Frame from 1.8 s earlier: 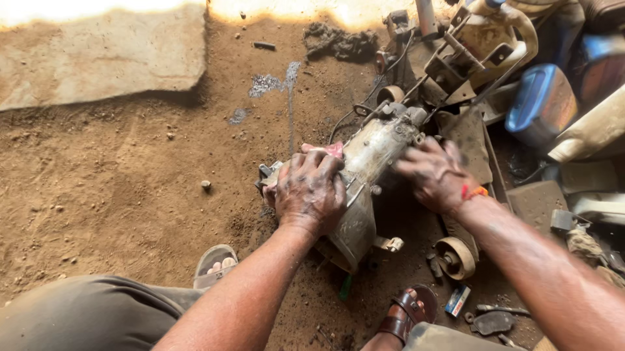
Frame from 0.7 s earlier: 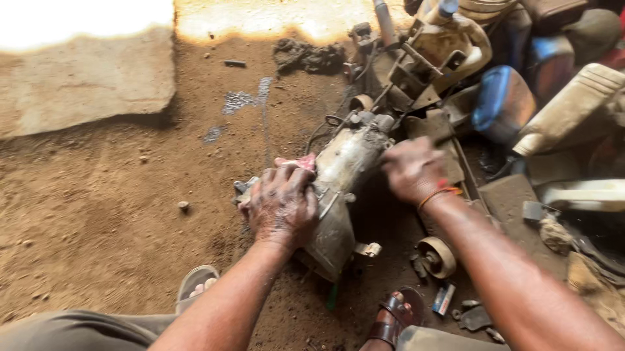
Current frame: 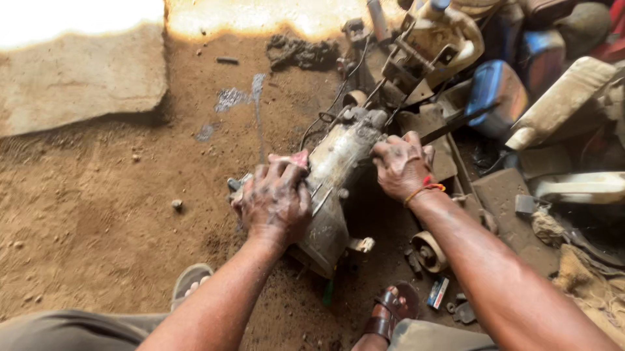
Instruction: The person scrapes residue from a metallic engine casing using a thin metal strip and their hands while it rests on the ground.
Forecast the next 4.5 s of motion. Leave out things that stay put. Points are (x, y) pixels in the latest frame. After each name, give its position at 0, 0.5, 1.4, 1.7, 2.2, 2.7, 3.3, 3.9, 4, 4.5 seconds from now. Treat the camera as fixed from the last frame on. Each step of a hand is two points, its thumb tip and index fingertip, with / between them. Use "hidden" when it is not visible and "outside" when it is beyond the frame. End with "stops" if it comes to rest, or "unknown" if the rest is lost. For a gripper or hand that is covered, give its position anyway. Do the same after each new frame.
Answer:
grimy metal engine casing: (328, 182) (326, 181) (324, 182) (324, 182) (323, 182) (324, 179) (325, 183) (308, 166) (306, 164) (312, 171)
thin flat metal strip: (439, 133) (441, 119) (441, 118) (443, 124) (438, 131) (417, 139) (435, 160) (451, 255) (441, 282) hidden
dirty pink rag: (295, 159) (292, 158) (290, 159) (289, 159) (287, 159) (287, 160) (287, 162) (263, 131) (262, 131) (263, 137)
left hand: (301, 187)/(300, 165) (300, 188)/(300, 174) (296, 188)/(295, 171) (296, 189)/(297, 174) (292, 189)/(292, 174) (290, 189)/(292, 173) (298, 188)/(292, 172) (259, 138)/(254, 135) (257, 138)/(252, 137) (256, 141)/(253, 148)
right hand: (377, 161)/(377, 157) (375, 158)/(373, 157) (377, 156)/(371, 152) (369, 156)/(366, 155) (373, 158)/(372, 160) (365, 178)/(363, 173) (374, 162)/(374, 156) (469, 157)/(459, 154) (395, 169)/(396, 168) (319, 230)/(333, 228)

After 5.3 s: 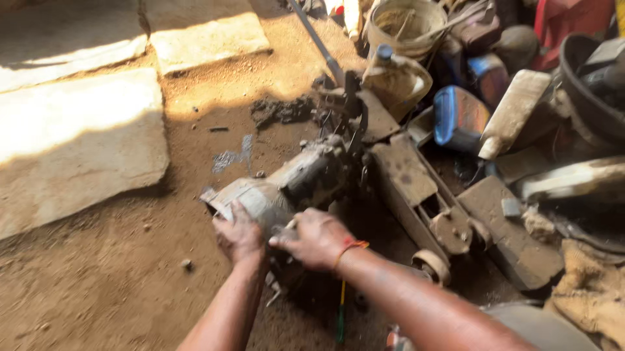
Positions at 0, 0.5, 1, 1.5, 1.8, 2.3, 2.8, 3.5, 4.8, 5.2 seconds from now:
grimy metal engine casing: (291, 193) (293, 189) (284, 184) (298, 198) (310, 202) (303, 212) (335, 202) (349, 192) (343, 218) (343, 218)
thin flat metal strip: hidden (413, 204) (372, 182) (422, 198) (435, 219) (444, 215) hidden hidden (363, 282) (366, 288)
dirty pink rag: (219, 214) (225, 222) (224, 220) (227, 201) (230, 190) hidden hidden hidden (327, 217) (287, 210)
left hand: (236, 199)/(230, 213) (240, 204)/(244, 205) (242, 208)/(246, 217) (219, 195)/(229, 200) (244, 187)/(245, 189) (240, 194)/(240, 200) (256, 178)/(260, 185) (268, 204)/(281, 214) (334, 221)/(332, 206) (230, 168)/(253, 169)
right hand: (273, 242)/(293, 233) (377, 124)/(379, 134) (363, 103)/(354, 116) (386, 117)/(402, 122) (392, 139)/(399, 157) (390, 160)/(402, 164) (398, 113)/(419, 116) (445, 118)/(455, 121) (342, 198)/(317, 236) (374, 183)/(331, 211)

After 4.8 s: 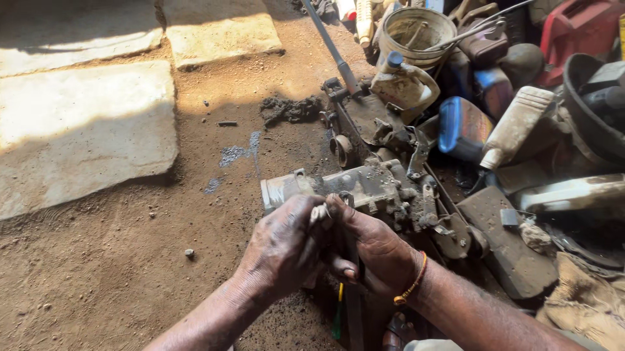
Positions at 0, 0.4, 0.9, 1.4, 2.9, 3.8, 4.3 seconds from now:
grimy metal engine casing: (342, 195) (342, 195) (342, 195) (342, 195) (342, 195) (327, 179) (333, 176)
thin flat metal strip: (353, 278) (355, 284) (343, 290) (317, 232) (434, 200) (408, 198) (403, 199)
dirty pink rag: (320, 214) (282, 207) (366, 229) (307, 199) hidden (262, 224) (269, 215)
left hand: (327, 219)/(326, 204) (229, 163)/(250, 165) (371, 247)/(360, 182) (313, 193)/(314, 199) (303, 201)/(293, 188) (309, 225)/(322, 207) (296, 211)/(311, 182)
right hand: (336, 197)/(310, 232) (367, 183)/(324, 209) (377, 180)/(336, 184) (314, 230)/(299, 223) (420, 202)/(418, 182) (401, 197)/(397, 186) (395, 203)/(393, 193)

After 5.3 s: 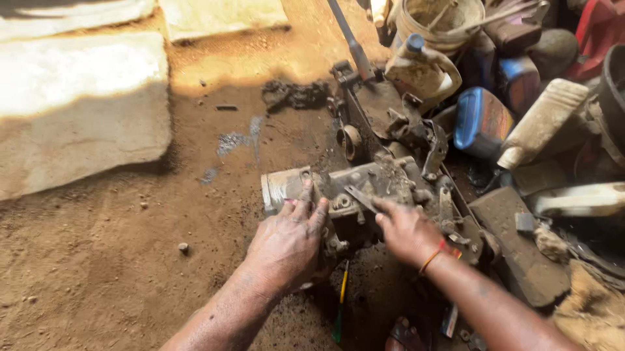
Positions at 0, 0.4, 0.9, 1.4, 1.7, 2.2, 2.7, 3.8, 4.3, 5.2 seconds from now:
thin flat metal strip: (383, 214) (409, 198) (403, 200) (412, 188) (402, 194) (374, 209) (371, 208) (367, 209) (364, 206) (374, 215)
dirty pink rag: (290, 203) (282, 227) (271, 258) (268, 269) (267, 270) hidden hidden hidden (267, 272) (271, 272)
left hand: (318, 240)/(321, 192) (310, 234)/(315, 193) (316, 273)/(327, 229) (318, 288)/(318, 263) (318, 289)/(320, 259) (315, 288)/(325, 246) (318, 285)/(324, 252) (320, 283)/(322, 257) (319, 280)/(325, 244) (317, 278)/(337, 233)
right hand: (376, 214)/(375, 199) (404, 200)/(403, 182) (401, 196)/(398, 182) (405, 186)/(402, 175) (393, 196)/(392, 177) (375, 212)/(364, 190) (370, 207)/(363, 187) (360, 214)/(359, 196) (358, 207)/(356, 192) (353, 218)/(350, 205)

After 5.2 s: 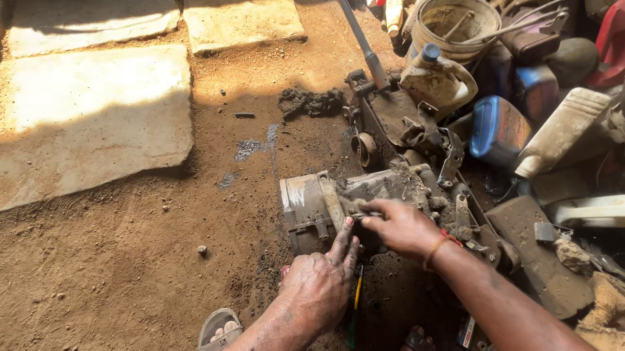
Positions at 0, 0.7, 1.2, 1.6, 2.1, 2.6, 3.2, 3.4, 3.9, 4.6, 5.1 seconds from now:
thin flat metal strip: (386, 218) (362, 223) (371, 230) (382, 221) (377, 216) (376, 220) (375, 206) (377, 217) (402, 208) (407, 203) (378, 211)
left hand: (330, 279)/(350, 235) (324, 293)/(341, 244) (323, 293)/(340, 245) (322, 292)/(341, 244) (329, 286)/(345, 240) (285, 235)/(283, 195) (285, 238)/(283, 200) (288, 235)/(286, 200) (284, 237)/(282, 199) (287, 226)/(282, 195) (294, 230)/(289, 197)
right hand: (366, 221)/(362, 209) (345, 219)/(340, 214) (358, 221)/(350, 215) (364, 223)/(361, 215) (364, 223)/(363, 212) (359, 219)/(356, 208) (369, 205)/(368, 193) (373, 210)/(368, 199) (386, 207)/(384, 196) (390, 203)/(390, 189) (376, 210)/(374, 200)

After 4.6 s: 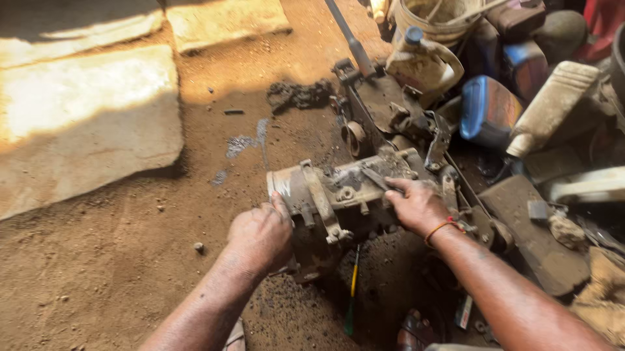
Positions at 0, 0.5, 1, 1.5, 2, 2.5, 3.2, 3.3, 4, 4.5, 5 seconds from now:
thin flat metal strip: (398, 195) (370, 205) (397, 186) (391, 184) (402, 215) (402, 209) (396, 208) (405, 208) (435, 200) (418, 209) (414, 222)
left hand: (278, 224)/(272, 194) (285, 227)/(279, 195) (287, 229)/(282, 193) (288, 226)/(284, 195) (290, 227)/(286, 193) (296, 228)/(291, 193) (298, 229)/(295, 194) (294, 230)/(294, 197) (293, 233)/(284, 192) (293, 227)/(286, 189) (287, 226)/(282, 192)
right hand: (381, 196)/(381, 181) (368, 203)/(366, 194) (382, 183)/(381, 174) (383, 185)/(382, 179) (376, 180)/(372, 174) (370, 185)/(363, 159) (366, 185)/(354, 159) (375, 188)/(359, 161) (416, 182)/(390, 151) (387, 182)/(368, 153) (392, 189)/(374, 162)

